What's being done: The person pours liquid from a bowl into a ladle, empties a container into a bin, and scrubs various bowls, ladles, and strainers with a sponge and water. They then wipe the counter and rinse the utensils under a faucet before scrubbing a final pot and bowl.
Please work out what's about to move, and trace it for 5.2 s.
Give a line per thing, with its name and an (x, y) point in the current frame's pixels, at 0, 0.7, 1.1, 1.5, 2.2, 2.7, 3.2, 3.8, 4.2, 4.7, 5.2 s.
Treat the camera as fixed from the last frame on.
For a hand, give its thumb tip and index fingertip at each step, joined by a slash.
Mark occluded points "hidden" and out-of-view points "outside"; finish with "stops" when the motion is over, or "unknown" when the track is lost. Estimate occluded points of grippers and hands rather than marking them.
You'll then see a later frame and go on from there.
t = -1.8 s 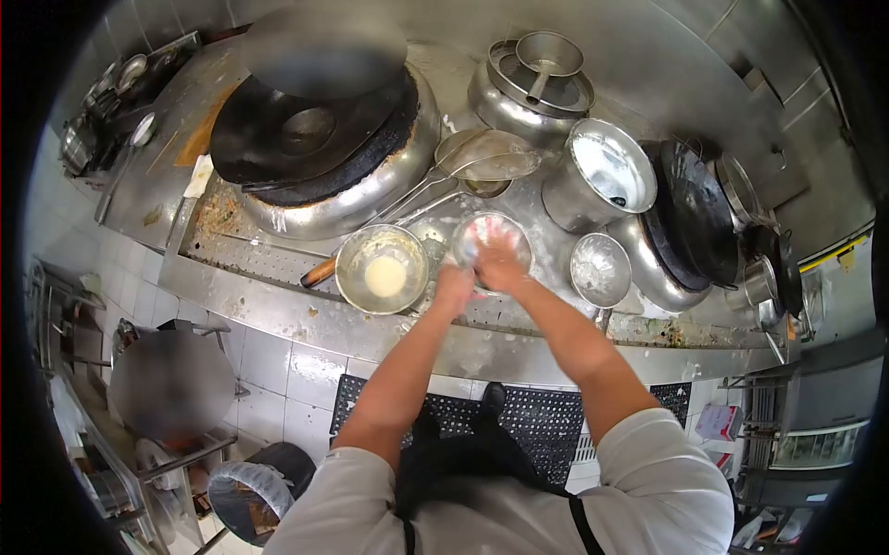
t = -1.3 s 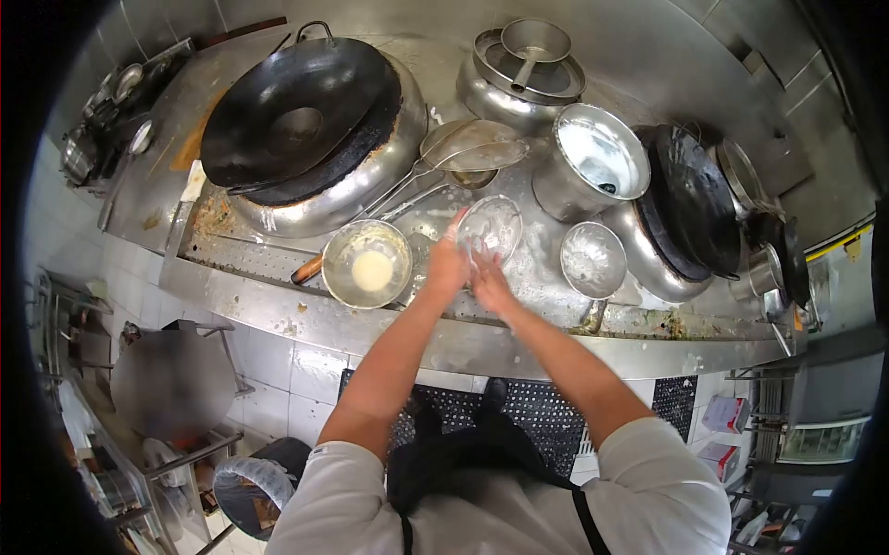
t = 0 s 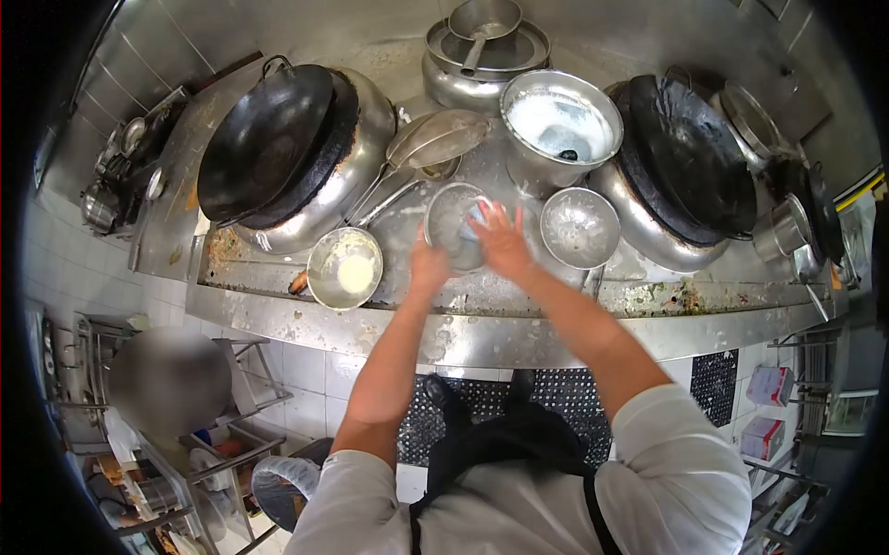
steel bowl: (460, 226) (444, 265) (456, 267) (467, 252) (495, 274) (451, 262) (433, 253) (507, 204) (567, 232) (580, 230) (580, 230)
steel bowl with batter residue: (344, 268) (344, 268) (344, 268) (344, 268) (344, 268) (344, 268) (344, 268) (344, 268) (344, 268) (344, 268) (399, 245)
blue and green sponge: (475, 219) (456, 275) (450, 279) (466, 244) (463, 211) (460, 202) (477, 235) (512, 272) (642, 256) (551, 259) (541, 124)
left hand: (439, 244)/(429, 215) (420, 230)/(420, 218) (422, 249)/(411, 238) (431, 251)/(426, 252) (492, 249)/(490, 242) (461, 252)/(472, 245) (436, 237)/(445, 230) (498, 238)/(491, 221) (553, 248)/(546, 238) (323, 281)/(293, 278) (375, 257)/(372, 255)
right hand: (482, 241)/(474, 217) (473, 284)/(450, 266) (456, 291)/(439, 263) (469, 274)/(457, 242) (491, 208)/(473, 201) (459, 212)/(448, 205) (479, 241)/(477, 222) (530, 249)/(528, 265) (660, 250)/(649, 246) (551, 260)/(552, 242) (539, 135)/(535, 118)

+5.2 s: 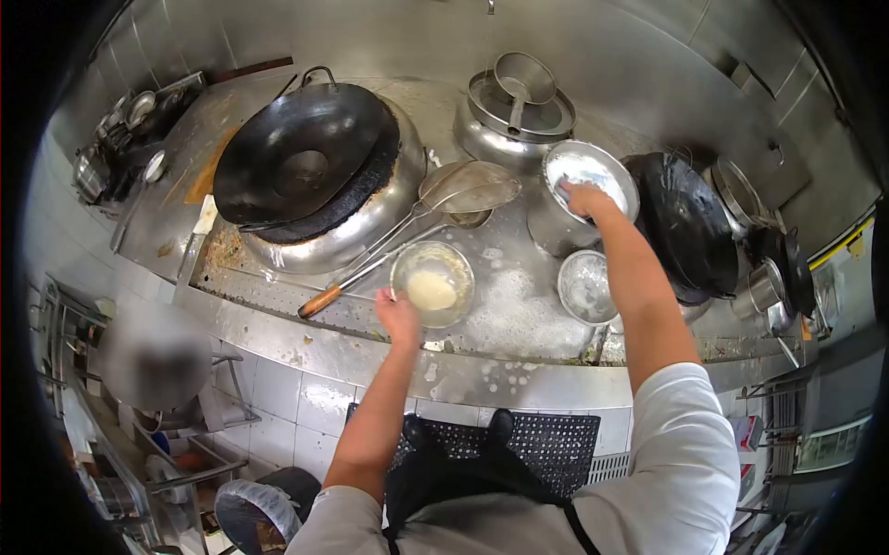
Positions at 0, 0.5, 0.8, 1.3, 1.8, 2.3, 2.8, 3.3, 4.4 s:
steel bowl with batter residue: (431, 284) (440, 261) (460, 255) (470, 256) (445, 262) (444, 279) stops
blue and green sponge: (567, 189) (456, 247) (469, 255) (488, 268) (505, 279) (532, 290) stops
black scouring sheet: hidden hidden hidden hidden hidden hidden hidden (602, 147) (433, 258)
left hand: (403, 292)/(400, 290) (417, 269)/(413, 249) (432, 264)/(432, 235) (437, 264)/(435, 241) (415, 284)/(397, 262) (417, 297)/(398, 290) (441, 299)/(421, 295) (429, 273)/(383, 269) (436, 261)/(428, 240)
right hand: (567, 199)/(563, 183) (462, 261)/(451, 248) (444, 293)/(438, 277) (464, 294)/(452, 281) (506, 300)/(502, 286) (569, 183)/(566, 177) (573, 201)/(574, 201) (612, 138)/(608, 133) (440, 257)/(437, 247)

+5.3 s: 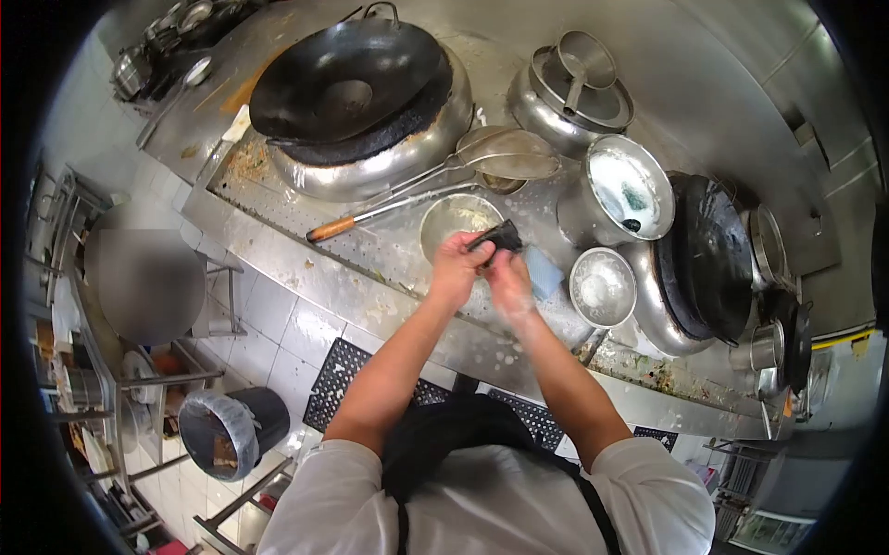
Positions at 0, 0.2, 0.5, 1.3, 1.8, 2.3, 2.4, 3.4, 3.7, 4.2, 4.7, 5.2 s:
steel bowl with batter residue: (460, 228) (460, 228) (470, 236) (494, 240) (490, 241) (494, 245) (485, 247) (498, 249) stops
black scouring sheet: (499, 239) (518, 237) (492, 243) (480, 264) (489, 252) (480, 270) (493, 248) (486, 263) (483, 267) (494, 260) (503, 253) (506, 257)
left hand: (489, 245)/(485, 236) (447, 244)/(429, 232) (439, 253)/(435, 222) (461, 253)/(464, 215) (454, 253)/(460, 217) (457, 253)/(463, 217) (450, 259)/(454, 223) (459, 257)/(466, 220) (460, 257)/(467, 220) (463, 252)/(471, 214) (472, 255)/(477, 219) (468, 258)/(473, 221)
right hand: (497, 250)/(490, 233) (502, 238)/(503, 233) (498, 259)/(505, 244) (477, 265)/(477, 252) (487, 268)/(482, 256) (475, 273)/(472, 261) (487, 273)/(483, 262) (470, 279)/(467, 266) (479, 283)/(476, 274) (477, 277)/(473, 265) (503, 274)/(500, 261) (507, 276)/(507, 269)

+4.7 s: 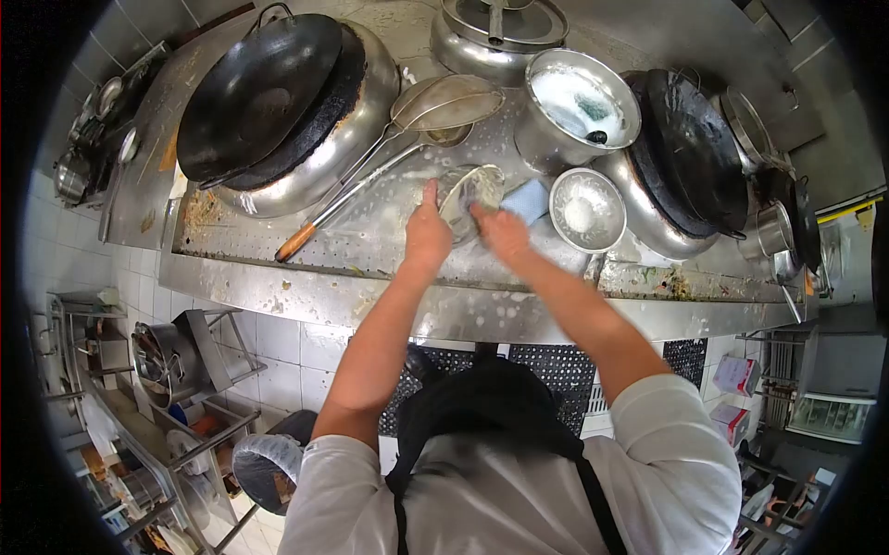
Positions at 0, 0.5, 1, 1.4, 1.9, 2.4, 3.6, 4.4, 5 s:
steel bowl: (588, 210) (588, 210) (588, 210) (588, 210) (588, 210) (588, 210) (588, 210) (585, 211) (457, 155)
steel bowl with batter residue: (469, 203) (466, 205) (440, 211) (446, 209) (428, 215) (446, 215) (436, 142) (373, 220) (373, 220)
steel bowl: hidden hidden hidden hidden hidden hidden hidden (585, 215) (465, 161)
black scouring sheet: (471, 205) (473, 209) (483, 221) (515, 205) (514, 210) (537, 191) (524, 238) (496, 229) (496, 229)
left hand: (438, 220)/(431, 181) (434, 224)/(427, 185) (423, 231)/(418, 220) (442, 220)/(424, 192) (452, 260)/(453, 250) (418, 228)/(417, 207) (428, 173)/(410, 136) (358, 259)/(316, 237) (426, 188)/(404, 162)
right hand: (478, 227)/(471, 214) (482, 228)/(480, 221) (489, 207)/(488, 200) (517, 195)/(522, 188) (516, 202)/(519, 195) (540, 181)/(543, 166) (529, 243)/(525, 221) (610, 230)/(627, 226) (513, 157)/(528, 142)

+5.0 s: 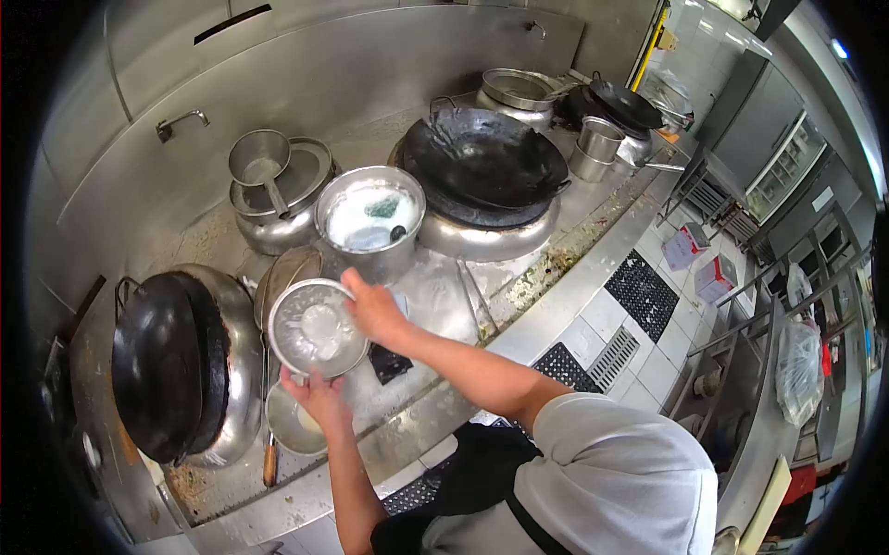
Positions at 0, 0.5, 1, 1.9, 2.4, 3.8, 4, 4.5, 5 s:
steel bowl: (318, 327) (253, 291) (267, 288) (260, 256) (253, 254) (254, 249) (258, 253) (257, 269) (237, 280)
steel bowl: (322, 332) (254, 286) (264, 280) (262, 250) (255, 247) (253, 247) (256, 250) (257, 265) (234, 284)
steel water ladle: (260, 157) (260, 157) (254, 157) (240, 156) (239, 152) (246, 160) (235, 163) (218, 148) (218, 194)
left hand: (313, 369)/(288, 361) (260, 307)/(245, 303) (244, 300)/(239, 299) (240, 227)/(234, 225) (233, 237)/(233, 237) (222, 239)/(219, 236) (227, 236)/(223, 234) (238, 243)/(241, 241) (202, 281)/(194, 274)
right hand: (349, 303)/(349, 285) (262, 253)/(265, 251) (262, 173)/(263, 180) (255, 173)/(265, 174) (256, 172)/(261, 180) (262, 189)/(267, 190) (249, 195)/(255, 197) (227, 198)/(226, 202) (226, 209)/(235, 210)

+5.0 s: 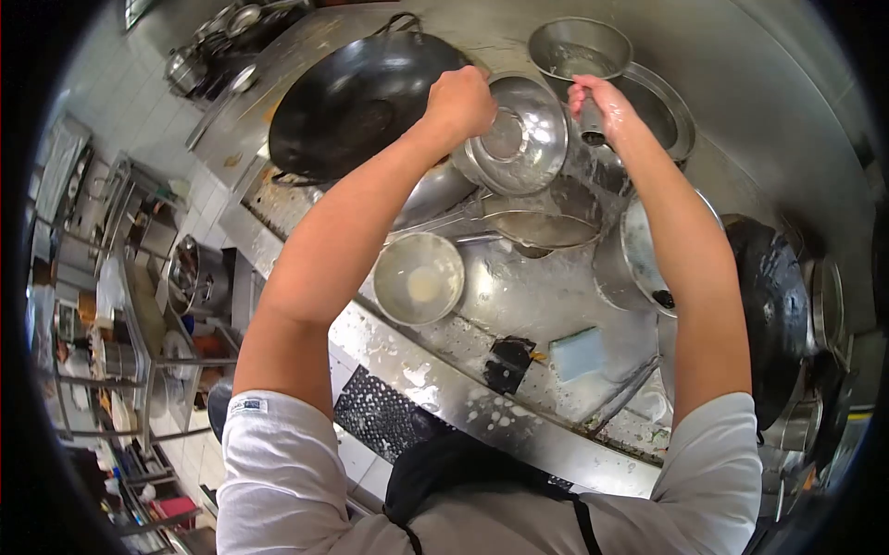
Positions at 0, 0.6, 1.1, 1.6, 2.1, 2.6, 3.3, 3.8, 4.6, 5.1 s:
steel bowl: (513, 135) (231, 414) outside outside outside hidden hidden hidden hidden hidden
steel bowl with batter residue: (418, 279) (418, 279) (418, 279) (418, 279) (418, 279) (418, 279) (429, 270) (409, 268) (269, 201) (271, 194)
steel bowl: (507, 139) (232, 413) outside outside outside hidden hidden hidden hidden hidden
steel water ladle: (579, 53) (441, 204) hidden hidden hidden (445, 324) (485, 241) (418, 213) (600, 87) (626, 94)
left hand: (480, 99)/(481, 85) (215, 428)/(213, 417) unknown
right hand: (573, 74)/(581, 85) (496, 246)/(514, 271) unknown

